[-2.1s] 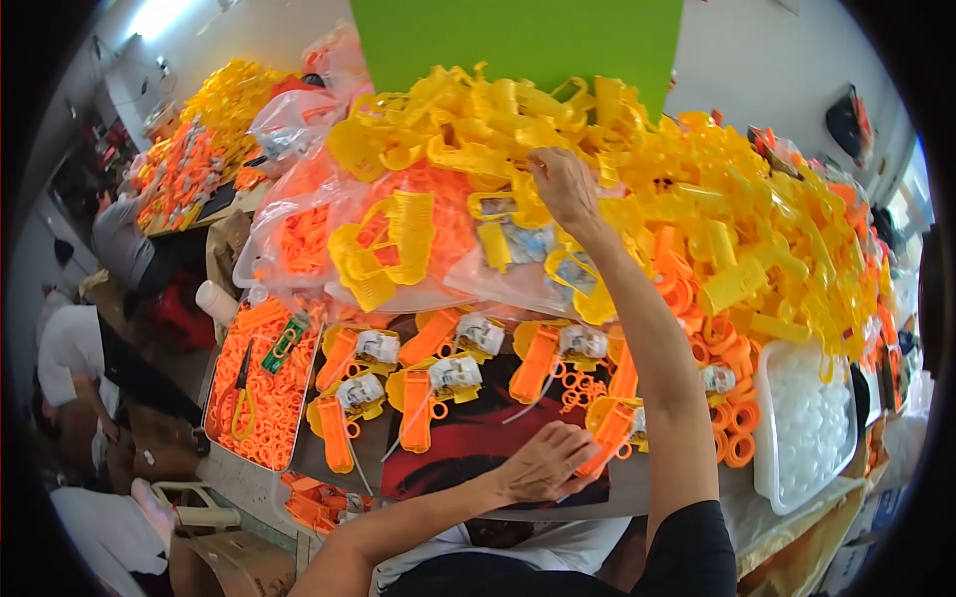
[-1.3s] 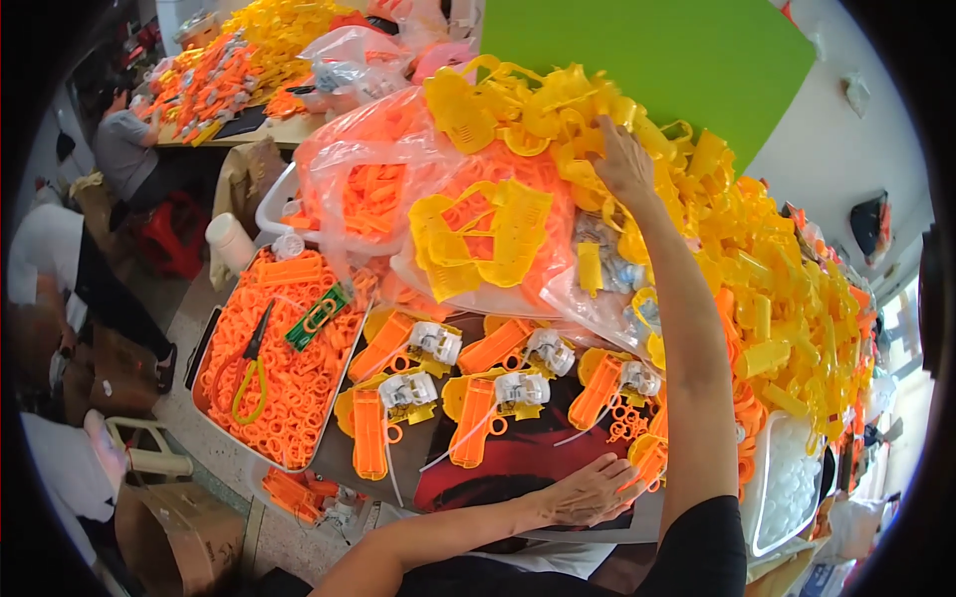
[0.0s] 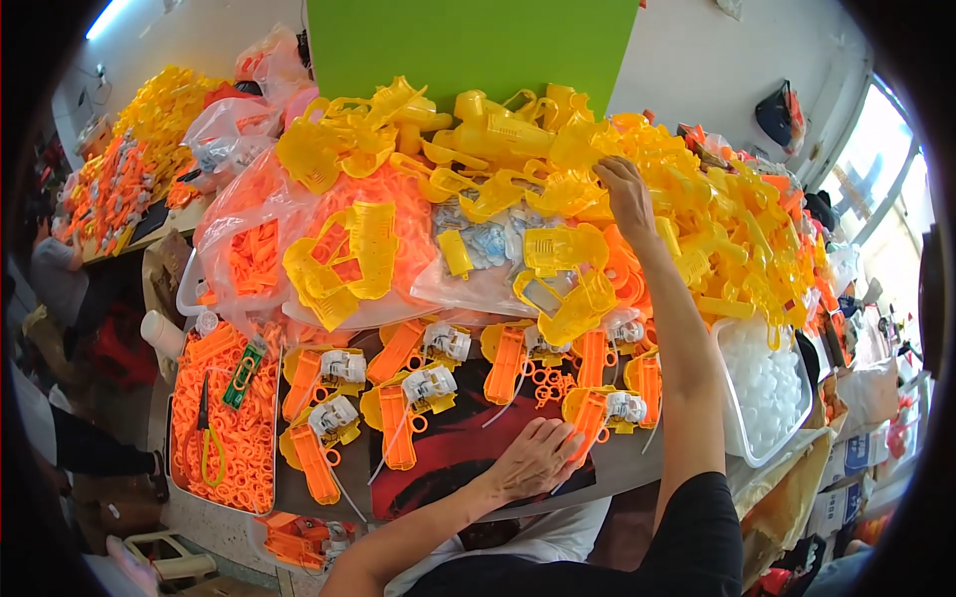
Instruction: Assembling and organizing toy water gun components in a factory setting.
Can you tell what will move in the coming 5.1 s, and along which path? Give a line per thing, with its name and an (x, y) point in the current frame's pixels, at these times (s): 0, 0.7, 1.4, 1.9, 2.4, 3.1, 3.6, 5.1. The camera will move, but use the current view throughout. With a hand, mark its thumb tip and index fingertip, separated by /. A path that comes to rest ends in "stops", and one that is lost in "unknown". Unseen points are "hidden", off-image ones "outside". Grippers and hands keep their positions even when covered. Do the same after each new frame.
yellow translucent water gun shell half: (580, 146) (511, 421) (483, 402) (490, 396) (490, 396) (490, 396) (490, 396) (480, 428)
white pump mechanism with tube and orange piece: hidden hidden hidden hidden hidden (303, 520) (279, 560) (535, 468)
left hand: (573, 462)/(581, 434) (493, 519)/(474, 506) (395, 535)/(394, 533) (321, 463)/(313, 449) (299, 493)/(293, 470) (309, 524)/(301, 507) (276, 556)/(265, 542) (470, 432)/(467, 409)
right hand: (609, 183)/(597, 168) (527, 487)/(517, 480) (491, 445)/(493, 410) (492, 444)/(492, 413) (501, 442)/(500, 413) (499, 443)/(499, 415) (393, 561)/(381, 556) (510, 445)/(519, 437)

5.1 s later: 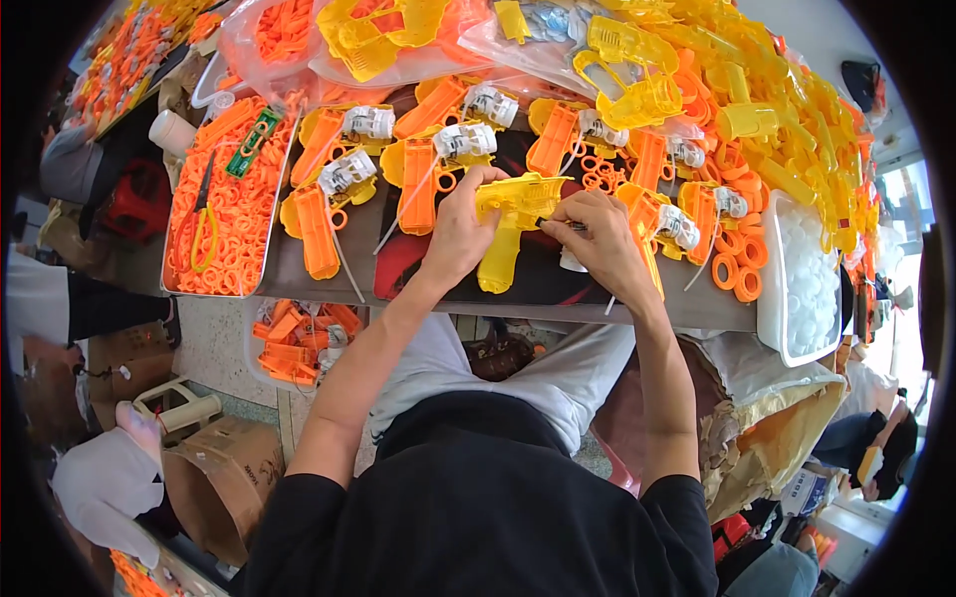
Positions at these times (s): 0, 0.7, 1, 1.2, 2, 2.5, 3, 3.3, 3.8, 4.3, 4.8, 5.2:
yellow translucent water gun shell half: (515, 206) (553, 207) (535, 211) (534, 207) (705, 232) (705, 232) (705, 232) (705, 232) (705, 232) (705, 232) (705, 232) (643, 216)
left hand: (504, 207)/(505, 177) (521, 201)/(545, 181) (503, 202)/(529, 185) (500, 200)/(520, 183) (773, 188)/(791, 189) (778, 185)/(800, 177) (778, 119)/(785, 106) (804, 211)/(814, 193) (814, 270)/(825, 248) (819, 310)/(833, 296) (792, 248)/(803, 214) (778, 230)/(780, 211)
right hand: (548, 229)/(559, 224) (558, 230)/(567, 228) (535, 232)/(541, 230) (528, 229)/(533, 230) (776, 333)/(786, 330) (769, 332)/(771, 328) (770, 330)/(771, 326) (771, 332)/(771, 329) (769, 332)/(780, 327) (786, 323)/(808, 337) (783, 297)/(808, 303) (783, 303)/(806, 305)

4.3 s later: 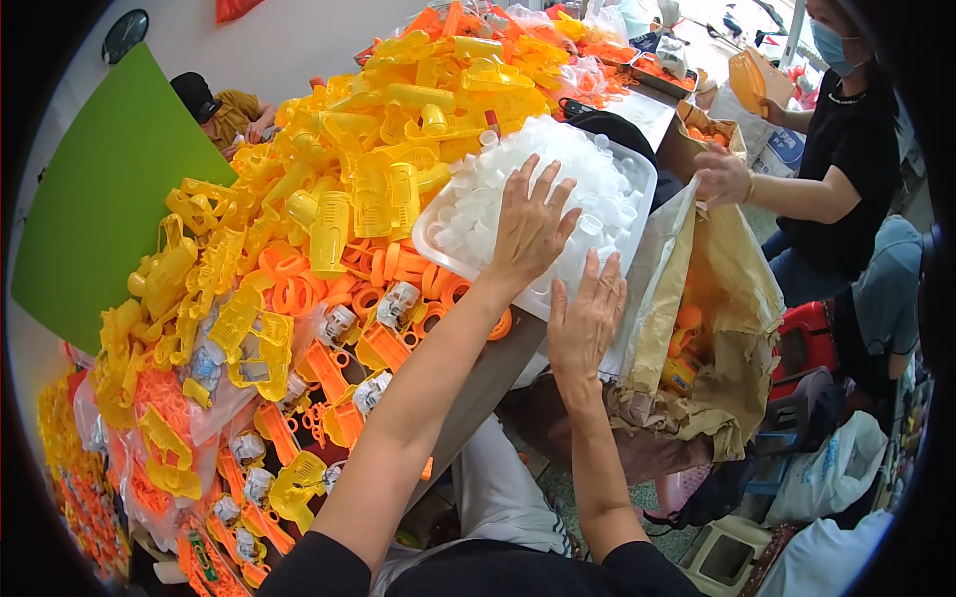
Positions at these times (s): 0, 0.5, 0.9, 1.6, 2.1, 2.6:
yellow translucent water gun shell half: (300, 484) (300, 484) (292, 495) (282, 509) (288, 501) (297, 489)
white pump mechanism with tube and orange piece: (340, 492) (340, 492) (340, 492) (340, 492) (355, 479) (360, 484)
left hand: (579, 213)/(573, 182) (487, 229)/(461, 190) (430, 272)/(424, 246) (307, 515)/(296, 505) (332, 498)/(274, 473) (326, 494)/(289, 468)
right hand: (562, 280)/(598, 250) (534, 268)/(563, 226) (548, 263)/(570, 225) (466, 370)/(461, 351) (317, 461)/(320, 454) (328, 480)/(334, 471)

